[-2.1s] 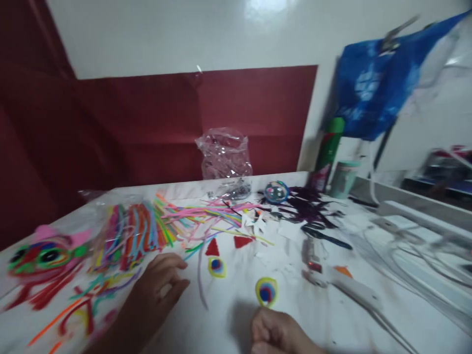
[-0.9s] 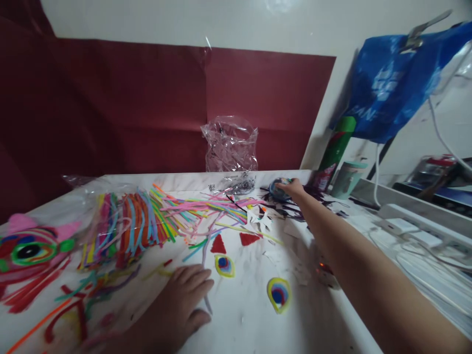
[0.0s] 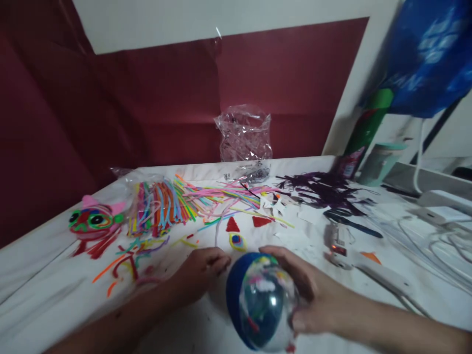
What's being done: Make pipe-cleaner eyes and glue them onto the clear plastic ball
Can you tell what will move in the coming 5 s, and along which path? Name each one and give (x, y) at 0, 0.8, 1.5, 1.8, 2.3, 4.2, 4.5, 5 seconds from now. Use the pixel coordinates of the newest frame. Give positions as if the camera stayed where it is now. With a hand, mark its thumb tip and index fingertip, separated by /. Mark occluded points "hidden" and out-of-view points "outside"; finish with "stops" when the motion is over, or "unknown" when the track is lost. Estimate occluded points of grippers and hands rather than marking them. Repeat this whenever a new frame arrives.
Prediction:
clear plastic ball with blue half: (261, 301) (223, 230) (238, 240) (236, 241) (243, 246) (239, 247) (244, 248) (247, 257)
yellow-rimmed pipe-cleaner eye: (284, 265) (284, 265) (287, 263) (287, 250) (293, 242) (261, 260) (258, 255) (256, 264)
left hand: (233, 269)/(237, 274) (218, 244)/(204, 219) (232, 255)/(218, 225) (227, 248)/(218, 226) (226, 248)/(222, 227) (224, 250)/(228, 223) (228, 246)/(228, 224) (246, 279)/(230, 231)
right hand: (304, 320)/(263, 253) (298, 228)/(293, 229) (289, 264)/(288, 264) (284, 242)/(289, 252) (293, 233)/(295, 240) (264, 250)/(268, 257) (260, 244)/(263, 253) (254, 251)/(259, 259)

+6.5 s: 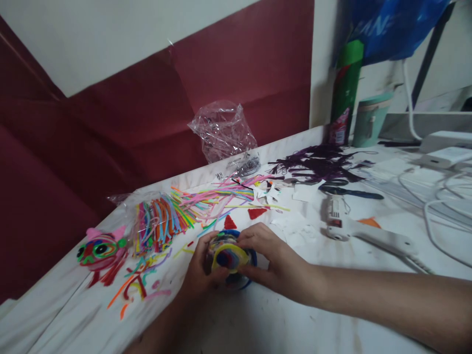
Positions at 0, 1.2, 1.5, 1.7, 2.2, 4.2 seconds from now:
yellow-rimmed pipe-cleaner eye: (230, 259) (234, 261) (234, 262) (233, 263) (227, 262) (220, 263)
left hand: (227, 268)/(219, 236) (236, 294)/(221, 233) (237, 294)/(221, 234) (237, 295)/(219, 234) (230, 263)/(218, 237) (224, 263)/(215, 238)
right hand: (240, 267)/(235, 253) (241, 252)/(249, 262) (241, 254)/(250, 263) (242, 254)/(249, 262) (242, 235)/(249, 247) (363, 228)/(371, 233)

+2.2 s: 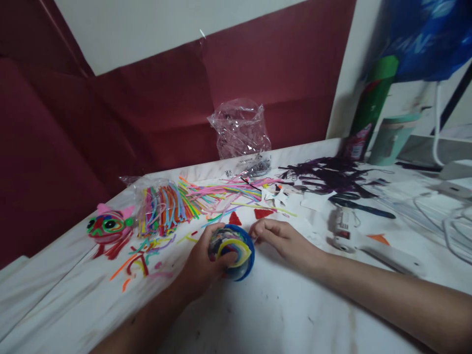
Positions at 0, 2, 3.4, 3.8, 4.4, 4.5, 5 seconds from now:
yellow-rimmed pipe-cleaner eye: (233, 253) (226, 253) (226, 258) stops
white hot glue gun: (348, 239) (346, 232) hidden (307, 275) (306, 275) (306, 276) (309, 279)
left hand: (237, 253)/(226, 228) (231, 253)/(222, 229) (230, 262)/(226, 230) stops
right hand: (253, 229)/(256, 242) (371, 242)/(379, 248) unknown

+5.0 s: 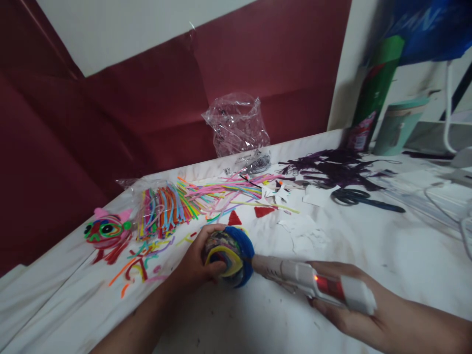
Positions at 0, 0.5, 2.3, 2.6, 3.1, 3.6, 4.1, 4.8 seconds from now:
white hot glue gun: (313, 281) (313, 279) hidden hidden hidden (317, 237) (308, 247) (308, 247)
right hand: (319, 307)/(296, 281) (321, 302)/(299, 271) unknown

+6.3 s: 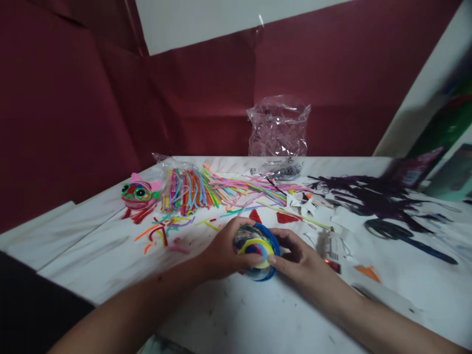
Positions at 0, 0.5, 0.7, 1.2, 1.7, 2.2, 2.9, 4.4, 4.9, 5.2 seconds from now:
yellow-rimmed pipe-cleaner eye: (256, 253) (256, 251) (256, 250) (256, 251) (256, 250) (256, 251) (256, 245) stops
left hand: (263, 261)/(254, 228) (261, 259)/(255, 227) (262, 259)/(256, 228) (263, 258)/(255, 227) (262, 258)/(255, 227) (264, 259)/(255, 227) (261, 250)/(254, 221) (255, 244)/(243, 250) (256, 245)/(241, 250) (260, 243)/(246, 249)
right hand: (267, 253)/(266, 235) (268, 254)/(267, 234) (267, 253)/(267, 234) (267, 253)/(267, 234) (267, 252)/(266, 234) (268, 252)/(267, 234) (267, 268)/(265, 229) (259, 261)/(262, 226) stops

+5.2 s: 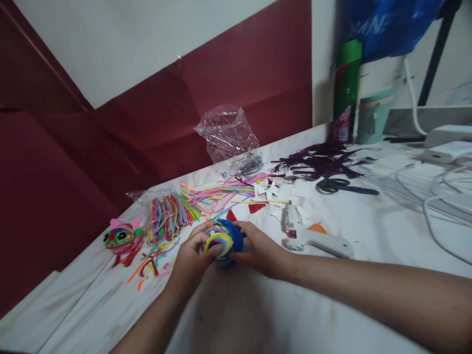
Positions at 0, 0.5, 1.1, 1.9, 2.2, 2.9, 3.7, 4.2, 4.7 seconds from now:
left hand: (222, 244)/(213, 253) (220, 244)/(212, 252) (218, 247)/(212, 252) (217, 248)/(212, 253) (219, 248)/(211, 255) (218, 248)/(218, 238) (217, 252)/(222, 238) (216, 252)/(224, 235) (219, 252)/(225, 235)
right hand: (232, 257)/(229, 225) (229, 251)/(230, 226) (232, 237)/(229, 227) (231, 240)/(229, 229) (227, 247)/(231, 230) (227, 244)/(231, 232) stops

